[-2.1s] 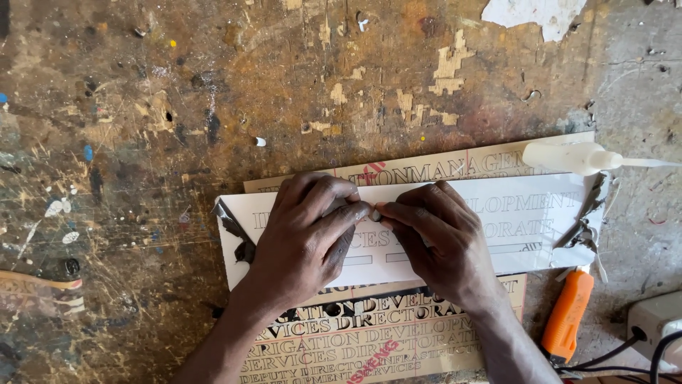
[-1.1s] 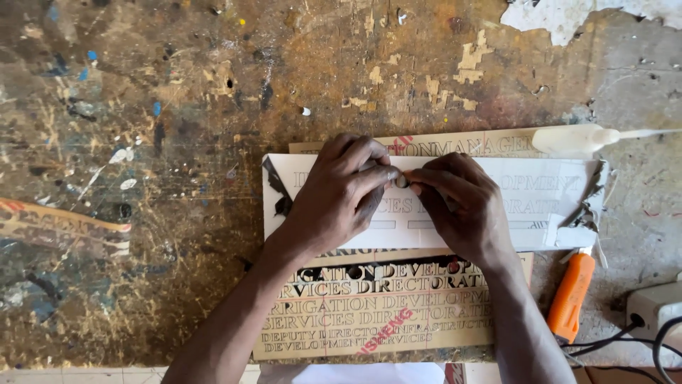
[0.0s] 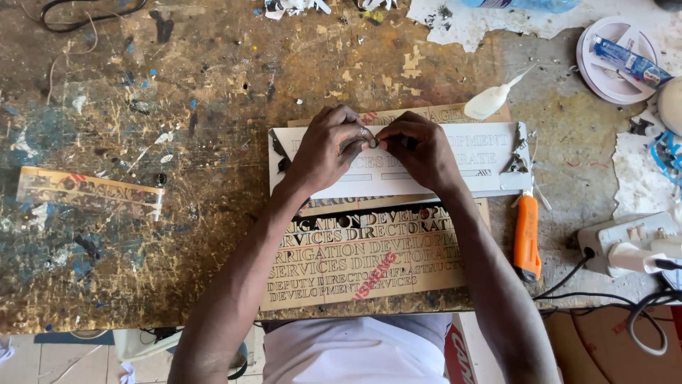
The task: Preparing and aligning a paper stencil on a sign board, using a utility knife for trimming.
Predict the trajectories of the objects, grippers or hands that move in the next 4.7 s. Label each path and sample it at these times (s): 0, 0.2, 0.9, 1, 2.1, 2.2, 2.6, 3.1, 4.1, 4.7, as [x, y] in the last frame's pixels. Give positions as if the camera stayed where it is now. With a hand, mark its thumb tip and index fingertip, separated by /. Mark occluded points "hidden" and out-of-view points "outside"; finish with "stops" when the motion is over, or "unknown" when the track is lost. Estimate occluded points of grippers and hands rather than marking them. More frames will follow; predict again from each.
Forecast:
left hand: [365, 145]/[367, 141] [365, 143]/[368, 140] [365, 146]/[368, 142] [366, 146]/[369, 141] [365, 147]/[367, 144] [366, 146]/[368, 143] [363, 143]/[368, 139] [355, 145]/[362, 150] [351, 164]/[370, 149] [338, 182]/[366, 158]
right hand: [383, 143]/[379, 138] [383, 143]/[379, 140] [382, 144]/[378, 142] [382, 144]/[379, 142] [383, 145]/[379, 141] [384, 146]/[378, 142] [387, 140]/[379, 135] [391, 147]/[376, 145] [407, 133]/[397, 123] [422, 122]/[413, 116]

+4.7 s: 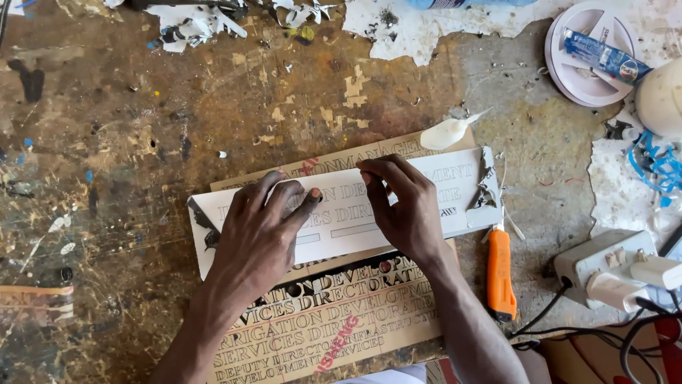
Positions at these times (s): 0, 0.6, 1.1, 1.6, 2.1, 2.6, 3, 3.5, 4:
left hand: [284, 236]/[313, 206] [304, 225]/[306, 184] [301, 274]/[289, 190] [297, 265]/[285, 195] [328, 223]/[290, 184] [325, 223]/[293, 187] [322, 211]/[298, 192] [296, 193]/[298, 179] [265, 217]/[266, 193]
right hand: [366, 173]/[355, 167] [362, 176]/[353, 168] [344, 251]/[336, 172] [339, 248]/[338, 168] [340, 246]/[338, 171] [341, 220]/[344, 181] [339, 220]/[344, 177] [338, 207]/[340, 164] [344, 205]/[340, 170]

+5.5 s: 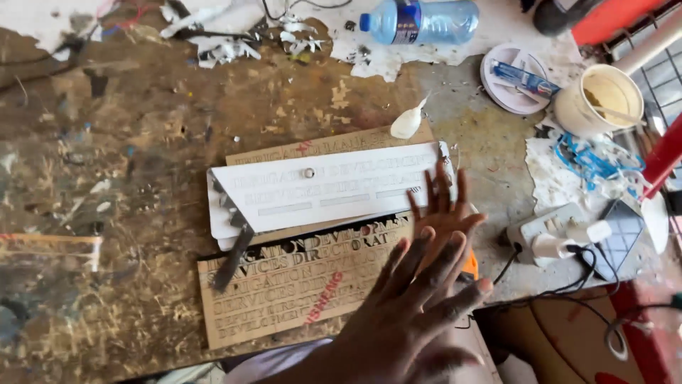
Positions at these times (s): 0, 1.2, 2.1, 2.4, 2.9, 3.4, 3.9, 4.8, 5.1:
orange utility knife: [471, 263] [471, 263] [471, 263] [471, 263] [471, 263] [471, 263] [471, 224] [278, 282] [292, 277]
dark flat metal blade: [232, 259] [232, 259] [247, 244] [247, 240] [240, 239] [231, 240] stops
left hand: [474, 365]/[487, 284] [442, 329]/[461, 282] [259, 236]/[241, 212] [251, 230]/[246, 216] [241, 232]/[246, 229] [249, 224]/[249, 212] [248, 240]/[250, 226] [205, 267]/[199, 256] [210, 259]/[205, 251]
right hand: [471, 264]/[468, 209] [410, 265]/[396, 227] [270, 251]/[260, 229] [276, 230]/[267, 222] [285, 222]/[277, 220] [437, 228]/[445, 215] [463, 224]/[486, 206] [279, 301]/[268, 264] [292, 295]/[286, 257]

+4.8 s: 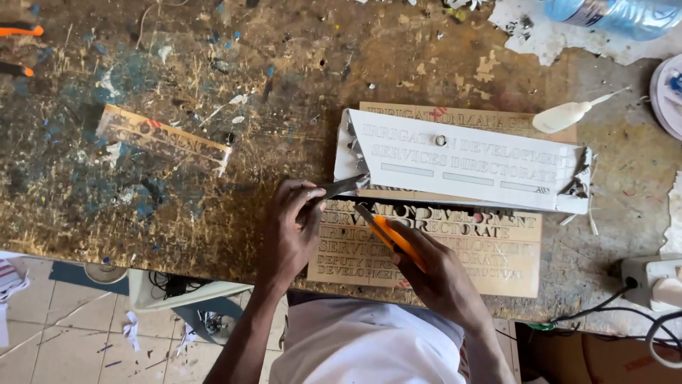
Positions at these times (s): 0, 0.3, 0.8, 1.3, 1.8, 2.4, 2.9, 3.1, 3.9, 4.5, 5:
orange utility knife: [399, 240] [408, 239] [388, 240] [380, 230] [384, 211] [381, 198] [385, 194] [386, 195] [385, 214] stops
left hand: [322, 204]/[321, 192] [327, 198]/[327, 188] [336, 208]/[336, 193] [337, 210]/[336, 199] [336, 210]/[337, 200] [340, 214]/[339, 202] [340, 213]/[342, 202] [339, 213]/[340, 204] [333, 216]/[341, 206] stops
right hand: [394, 258]/[388, 219] [402, 256]/[402, 218] [387, 257]/[375, 223] [385, 245]/[372, 215] [406, 218]/[373, 200] [398, 203]/[367, 200] [400, 200]/[374, 193] [399, 200]/[374, 194] [397, 220]/[370, 211] stops

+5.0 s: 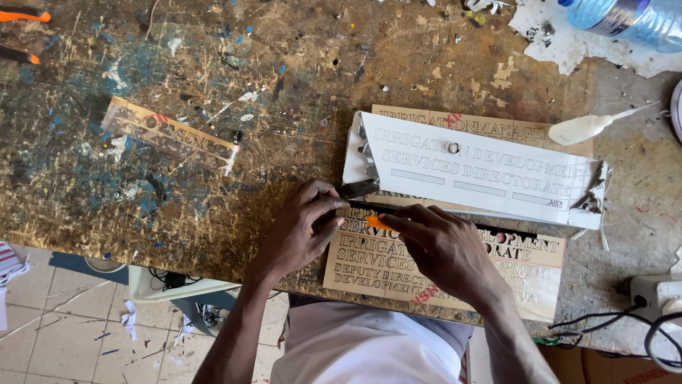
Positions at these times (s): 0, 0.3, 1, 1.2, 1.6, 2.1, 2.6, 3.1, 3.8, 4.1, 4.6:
orange utility knife: [390, 226] [390, 226] [390, 226] [392, 225] [392, 231] [389, 239] [389, 241] [391, 241] [392, 241] [416, 238] [458, 239]
right hand: [405, 234]/[377, 221] [404, 235]/[377, 222] [404, 234]/[377, 224] [402, 233]/[374, 223] [398, 240]/[370, 230] [393, 254]/[376, 234] [390, 255]/[375, 237] [388, 256]/[376, 237] [390, 257]/[380, 236] [413, 253]/[409, 229] [450, 246]/[455, 219]

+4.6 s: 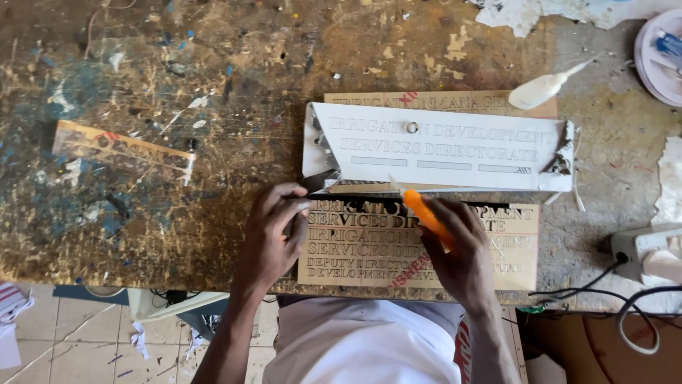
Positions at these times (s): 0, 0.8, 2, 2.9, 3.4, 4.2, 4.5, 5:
orange utility knife: [428, 219] [578, 218] [575, 223] stops
left hand: [301, 209]/[312, 208] [317, 240]/[304, 215] [310, 239]/[303, 218] [303, 228]/[296, 213] [301, 224]/[292, 197] [301, 229]/[292, 206] [302, 230]/[296, 211] [304, 230]/[297, 218]
right hand: [422, 227]/[422, 199] [565, 221]/[581, 210] [527, 242]/[540, 221] [525, 246]/[541, 230] [534, 246]/[548, 229] [471, 243]/[480, 220] [386, 238]/[367, 219] [390, 231]/[361, 220]

